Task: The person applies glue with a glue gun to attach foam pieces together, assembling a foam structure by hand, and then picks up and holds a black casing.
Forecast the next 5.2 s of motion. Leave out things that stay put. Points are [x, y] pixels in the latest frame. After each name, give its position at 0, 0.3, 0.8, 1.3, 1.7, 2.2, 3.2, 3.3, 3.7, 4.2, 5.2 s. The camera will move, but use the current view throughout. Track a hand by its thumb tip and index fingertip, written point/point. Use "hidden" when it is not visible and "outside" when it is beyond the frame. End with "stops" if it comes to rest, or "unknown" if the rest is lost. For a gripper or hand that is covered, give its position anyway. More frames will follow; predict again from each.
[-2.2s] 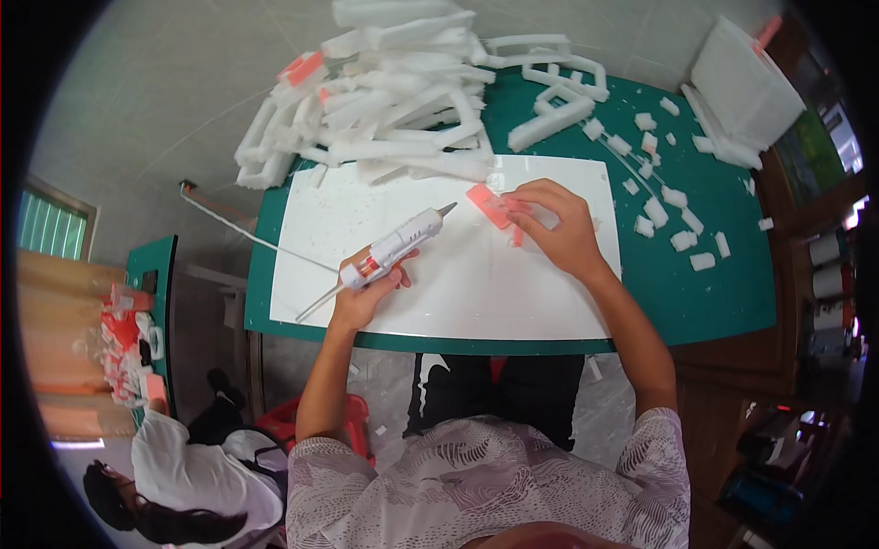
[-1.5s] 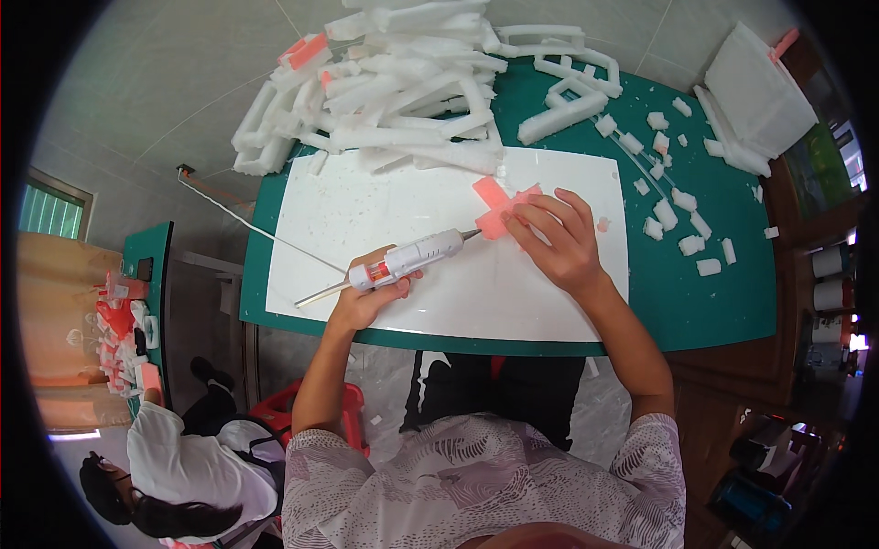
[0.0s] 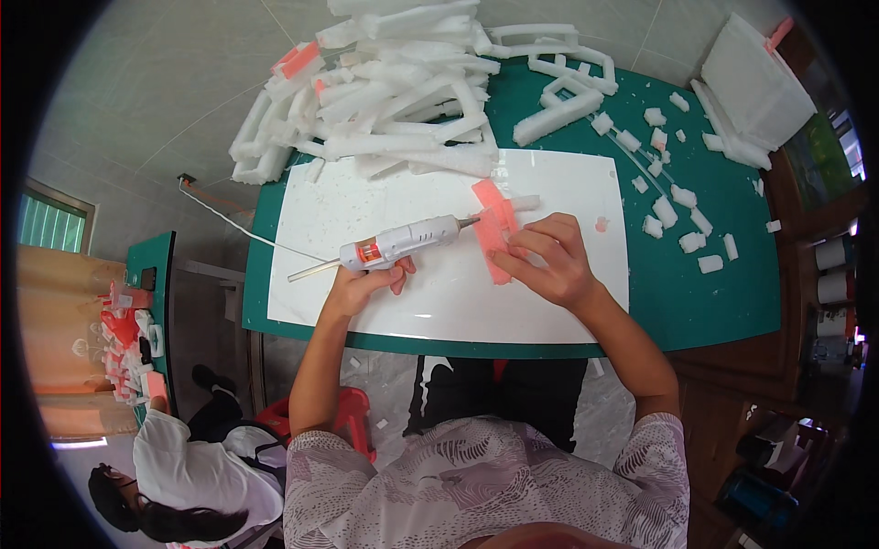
white hot glue gun: [398, 243] [395, 246] [344, 238] [351, 240] stops
pink foam strip: [494, 247] [499, 240] [572, 162] [560, 170] [559, 176] [543, 204] [542, 205] [543, 204] [543, 202] [546, 185] [534, 190]
pink foam piece with two white foam legs: [514, 218] [514, 218] [514, 218] [514, 218] [506, 211] [498, 204] [509, 197] [509, 196] [511, 196] [519, 182] [515, 173]
left hand: [394, 274]/[404, 259] [394, 275]/[408, 242] [323, 266]/[325, 240] [487, 209]/[479, 186] [502, 203]/[499, 183] [497, 192]/[489, 173] [510, 202]/[501, 165] [513, 208]/[500, 162] [515, 211]/[503, 165] [524, 219]/[508, 167] [529, 219]/[497, 166]
right hand: [509, 253]/[503, 253] [514, 250]/[504, 246] [573, 175]/[576, 158] [568, 177]/[557, 163] [571, 176]/[551, 167] [552, 203]/[533, 194] [550, 204]/[533, 196] [552, 202]/[536, 194] [553, 199]/[536, 192] [556, 183]/[540, 176] [544, 192]/[535, 183]

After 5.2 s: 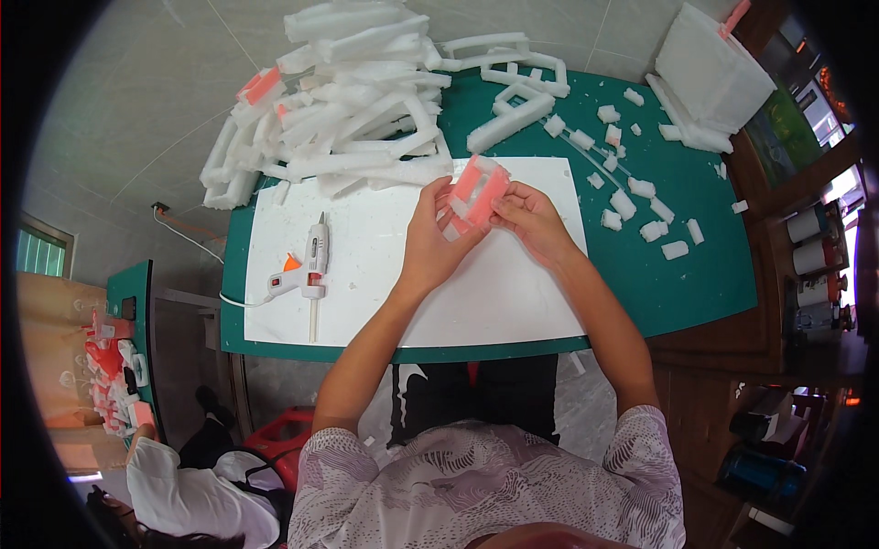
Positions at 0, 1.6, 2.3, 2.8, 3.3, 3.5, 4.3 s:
pink foam strip: [488, 199] [466, 209] [468, 207] [479, 208] stops
left hand: [484, 227]/[450, 178] [450, 219]/[431, 175] [452, 217]/[429, 171] [456, 220]/[432, 173] [460, 226]/[437, 176] [465, 227]/[437, 176] [463, 219]/[439, 174]
right hand: [497, 200]/[489, 192] [488, 206]/[478, 169] [488, 206]/[479, 169] [494, 207]/[488, 169] [496, 209]/[487, 172] [499, 211]/[491, 173] [504, 213]/[493, 164]

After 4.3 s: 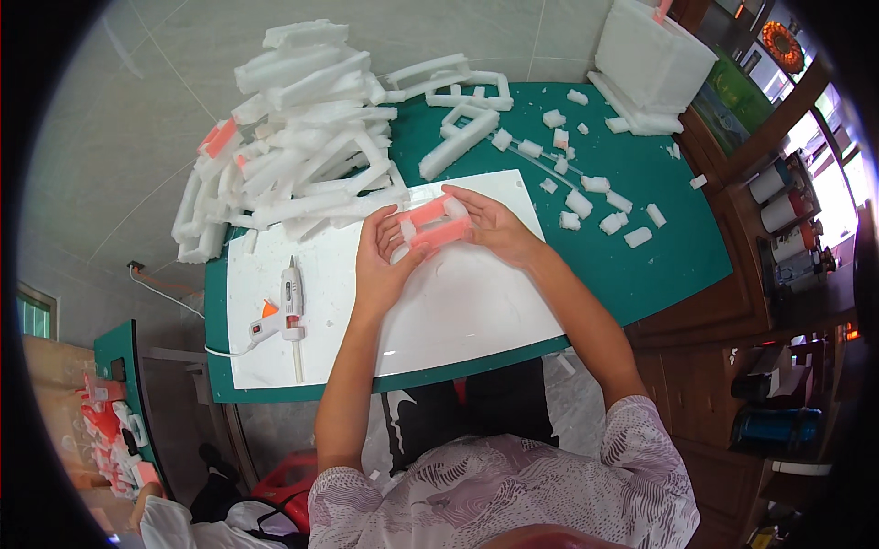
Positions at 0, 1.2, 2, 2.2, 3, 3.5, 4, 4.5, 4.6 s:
pink foam strip: [442, 235] [424, 223] [414, 223] [414, 223] [424, 225] [430, 227] [439, 225] [434, 219] [435, 219]
pink foam piece with two white foam legs: [427, 214] [411, 208] [405, 208] [405, 209] [412, 210] [417, 208] [422, 206] [415, 201] [415, 201]
left hand: [423, 245]/[395, 205] [411, 237]/[382, 206] [402, 235]/[375, 207] [402, 236]/[375, 207] [412, 240]/[383, 207] [420, 243]/[391, 208] stops
right hand: [461, 234]/[446, 188] [469, 212]/[485, 206] [472, 191]/[469, 190] [470, 195]/[471, 192] [461, 211]/[459, 202] [461, 214]/[459, 207] [467, 210]/[466, 205] stops

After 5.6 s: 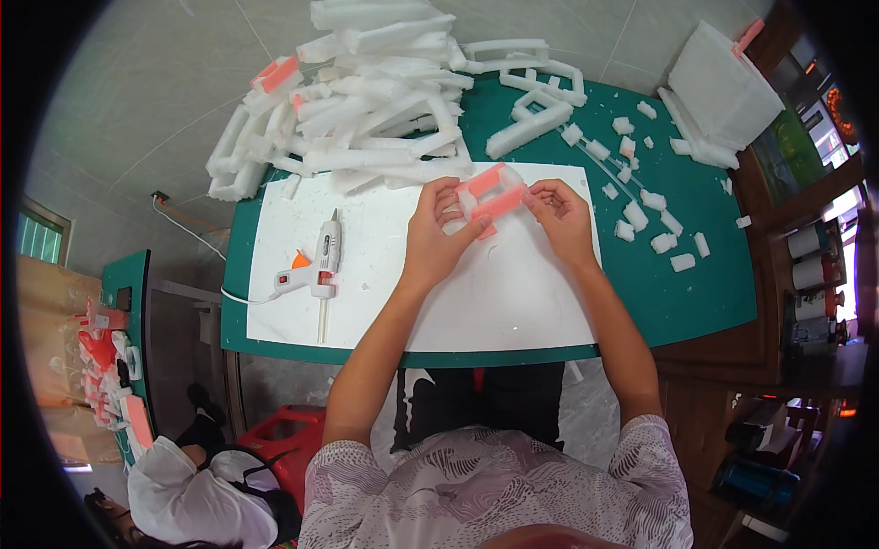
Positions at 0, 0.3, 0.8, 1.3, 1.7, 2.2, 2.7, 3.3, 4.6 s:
pink foam strip: [499, 205] [490, 206] [495, 203] [485, 200] [480, 198] [468, 195] [464, 194] stops
pink foam piece with two white foam legs: [482, 183] [477, 184] [482, 182] [472, 182] [469, 181] [461, 178] stops
left hand: [484, 219]/[455, 180] [481, 223]/[455, 182] [479, 218]/[451, 180] [470, 214]/[444, 179] [465, 211]/[438, 177] [450, 206]/[430, 176] [447, 202]/[427, 175] stops
right hand: [526, 198]/[527, 191] [518, 199]/[520, 193] [526, 197]/[526, 193] [545, 181]/[546, 180] [543, 181]/[549, 171] [538, 178]/[533, 177] [531, 180]/[537, 179] [536, 179]/[537, 177] [541, 172]/[549, 180]

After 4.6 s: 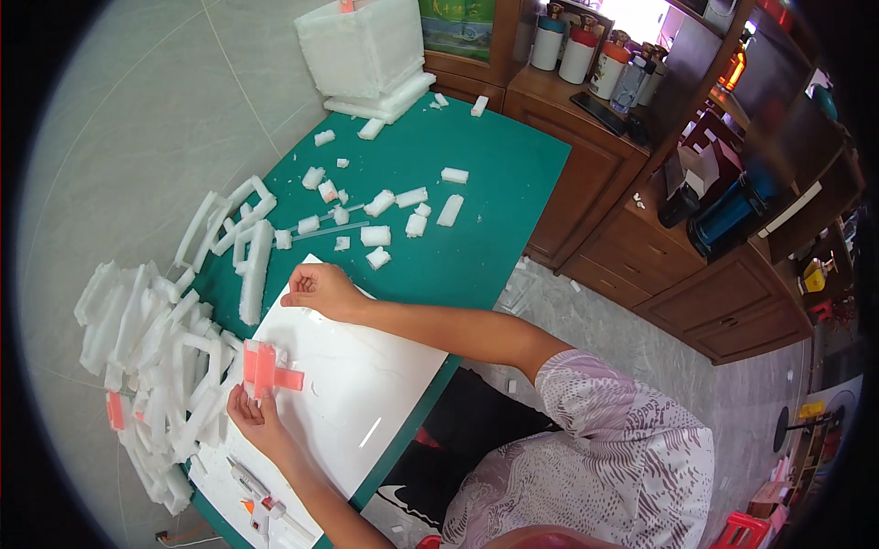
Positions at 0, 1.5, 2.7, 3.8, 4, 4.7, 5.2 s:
right hand: [284, 299]/[295, 295] [300, 268]/[291, 268] [300, 277]/[292, 275] stops

